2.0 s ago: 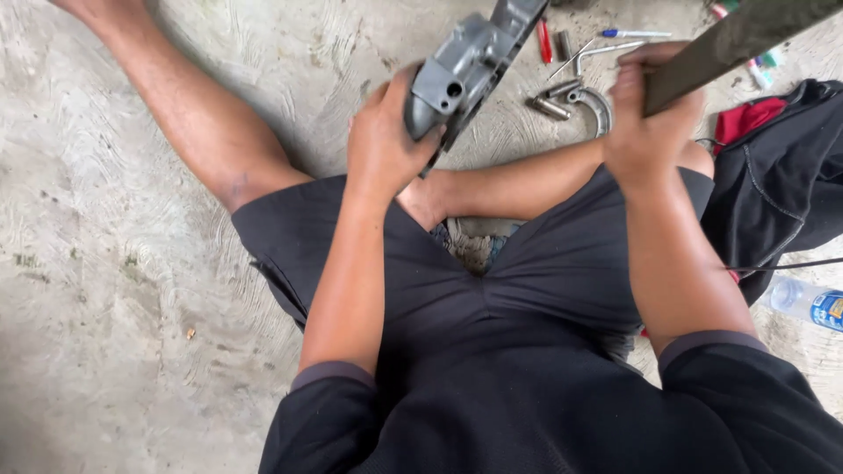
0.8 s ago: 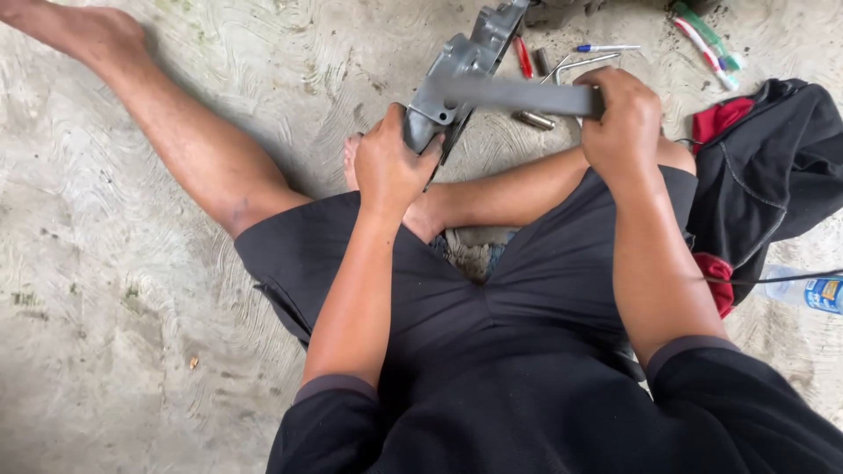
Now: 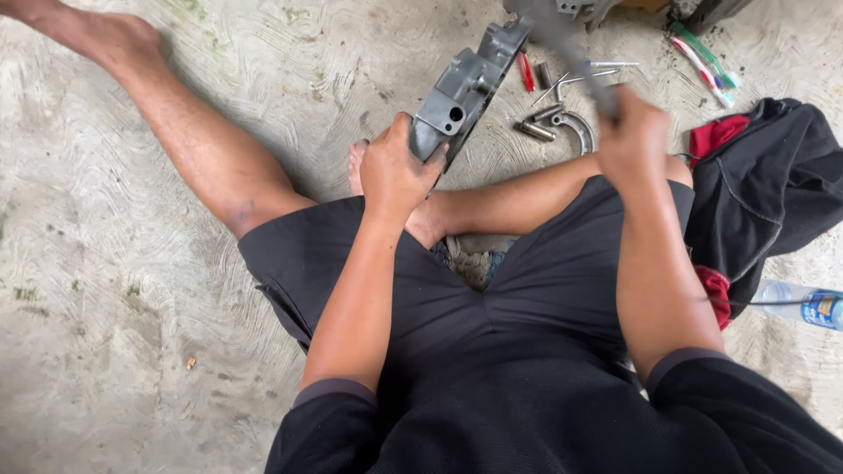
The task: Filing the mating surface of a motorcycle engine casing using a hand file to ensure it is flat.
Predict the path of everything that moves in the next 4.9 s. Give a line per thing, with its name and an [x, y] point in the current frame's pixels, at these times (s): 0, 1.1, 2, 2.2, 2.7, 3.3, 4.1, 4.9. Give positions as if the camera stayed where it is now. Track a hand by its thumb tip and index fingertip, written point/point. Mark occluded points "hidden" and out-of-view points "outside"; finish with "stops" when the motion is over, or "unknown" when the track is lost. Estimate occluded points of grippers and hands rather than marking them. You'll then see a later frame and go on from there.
grey metal engine casing half: [470, 86] [471, 82] [459, 83] [457, 85] [456, 86] [456, 82] [435, 76] [438, 87]
flat metal hand file: [574, 55] [588, 67] [508, 91] [506, 89] [499, 67] [492, 58] [476, 58] [476, 67]
left hand: [441, 149]/[412, 136] [441, 146]/[410, 132] [431, 140]/[403, 127] [429, 140]/[399, 127] [432, 137]/[401, 122] [424, 132]/[390, 94] [397, 104]/[352, 63] [401, 108]/[370, 66]
right hand: [607, 118]/[606, 105] [574, 112]/[570, 105] [521, 151]/[538, 134] [518, 147]/[532, 110] [502, 116]/[506, 65] [494, 98]/[496, 49] [481, 115]/[481, 62] [470, 123]/[482, 69]

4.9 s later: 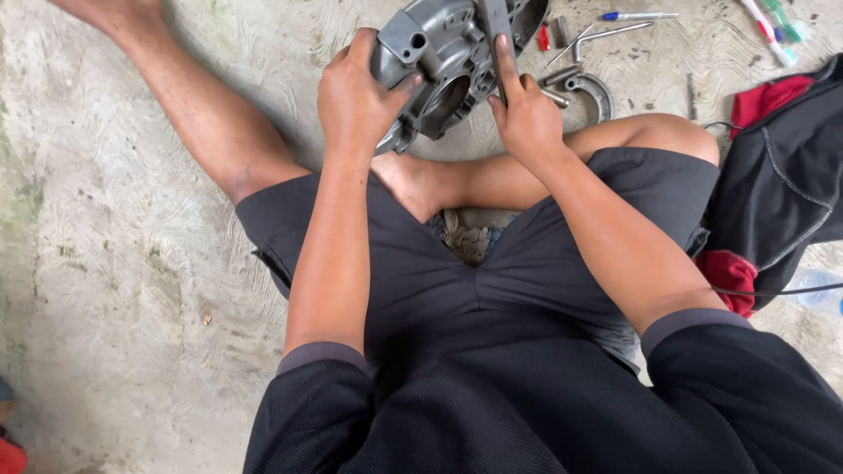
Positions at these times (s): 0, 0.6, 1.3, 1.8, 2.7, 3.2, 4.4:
grey metal engine casing half: [450, 63] [427, 51] [429, 53] [430, 80] [416, 80] stops
flat metal hand file: [499, 39] [503, 43] [477, 27] [484, 72] [421, 78] [423, 84] [414, 82]
left hand: [413, 87]/[378, 44] [378, 64]/[344, 52] [393, 68]/[356, 49] [373, 112]/[354, 118] [360, 112]/[358, 130] [362, 112]/[352, 129] [354, 114]/[331, 95]
right hand: [494, 101]/[504, 42] [500, 102]/[515, 47] [477, 76]/[480, 22] [488, 139]/[497, 82] [433, 128]/[431, 83] [438, 135]/[432, 90] [448, 133]/[426, 97]

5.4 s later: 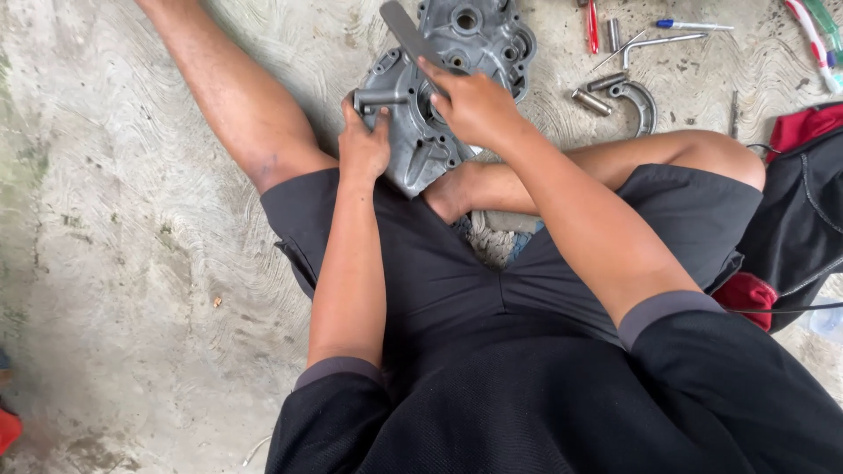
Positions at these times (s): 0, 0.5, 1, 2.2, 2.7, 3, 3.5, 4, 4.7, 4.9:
grey metal engine casing half: [441, 82] [444, 88] [459, 101] stops
flat metal hand file: [418, 53] [438, 58] [488, 115] [483, 98] [479, 92] [456, 97] [457, 87] [452, 81] stops
left hand: [381, 115]/[356, 93] [384, 109]/[359, 96] [410, 118]/[374, 91] [415, 123]/[380, 89] [408, 129]/[392, 93] stops
right hand: [440, 97]/[421, 59] [455, 108]/[439, 72] [502, 169]/[496, 141] [489, 157]/[483, 111] [485, 151]/[476, 109] [460, 160]/[451, 118] [466, 151]/[460, 106] [459, 142]/[455, 97] stops

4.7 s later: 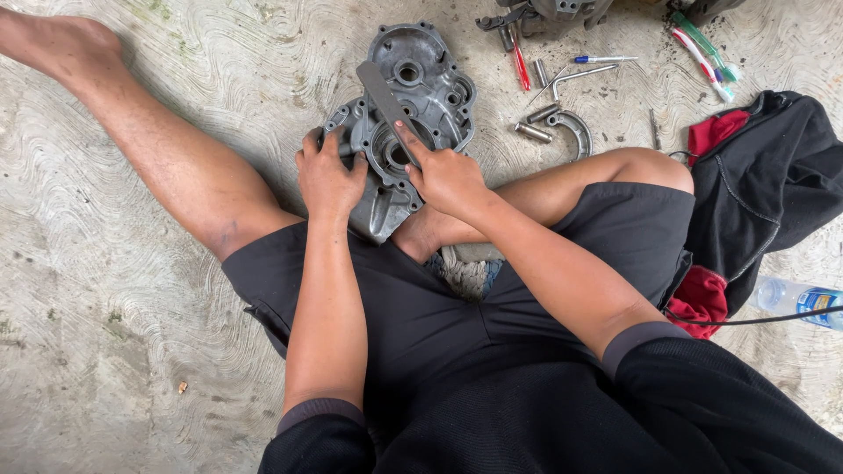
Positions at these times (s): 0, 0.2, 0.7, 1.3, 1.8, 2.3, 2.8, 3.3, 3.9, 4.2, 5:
grey metal engine casing half: [400, 132] [401, 132] [401, 131] [400, 130] [392, 123] [397, 119] [400, 124] [389, 125] [386, 128] stops
flat metal hand file: [391, 115] [392, 115] [390, 114] [389, 114] [385, 141] [382, 138] [382, 138] [382, 138] [376, 145] [384, 135] [386, 130]
left hand: [363, 159]/[341, 130] [362, 159]/[341, 131] [362, 158]/[341, 130] [359, 160]/[338, 130] [386, 163]/[373, 120] [385, 147]/[367, 109] [387, 151]/[372, 116] [384, 159]/[364, 122] [371, 155]/[361, 124] [365, 152]/[346, 118] [356, 157]/[337, 126]
right hand: [411, 171]/[399, 129] [411, 171]/[399, 129] [410, 171]/[398, 128] [409, 171]/[397, 128] [415, 190]/[397, 152] [601, 253]/[586, 261] [726, 274]/[635, 275] outside/[607, 356] [383, 216]/[381, 168] [416, 186]/[403, 151] [412, 170]/[398, 145]

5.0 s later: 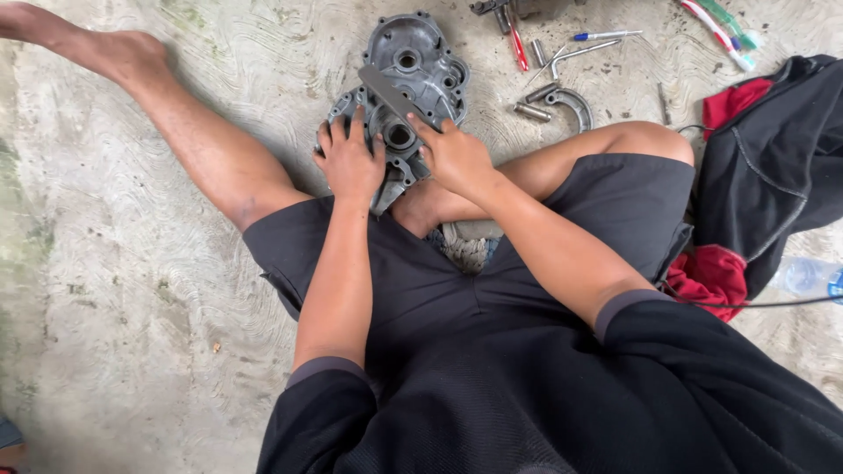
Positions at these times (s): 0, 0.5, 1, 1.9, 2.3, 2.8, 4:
flat metal hand file: [404, 111] [405, 125] [404, 128] [404, 123] [410, 126] [409, 123] [401, 109]
right hand: [426, 147]/[414, 124] [430, 164]/[414, 136] [426, 171]/[416, 146] [432, 170]/[416, 130] [437, 176]/[423, 137] [433, 172]/[418, 133] [428, 158]/[409, 117]

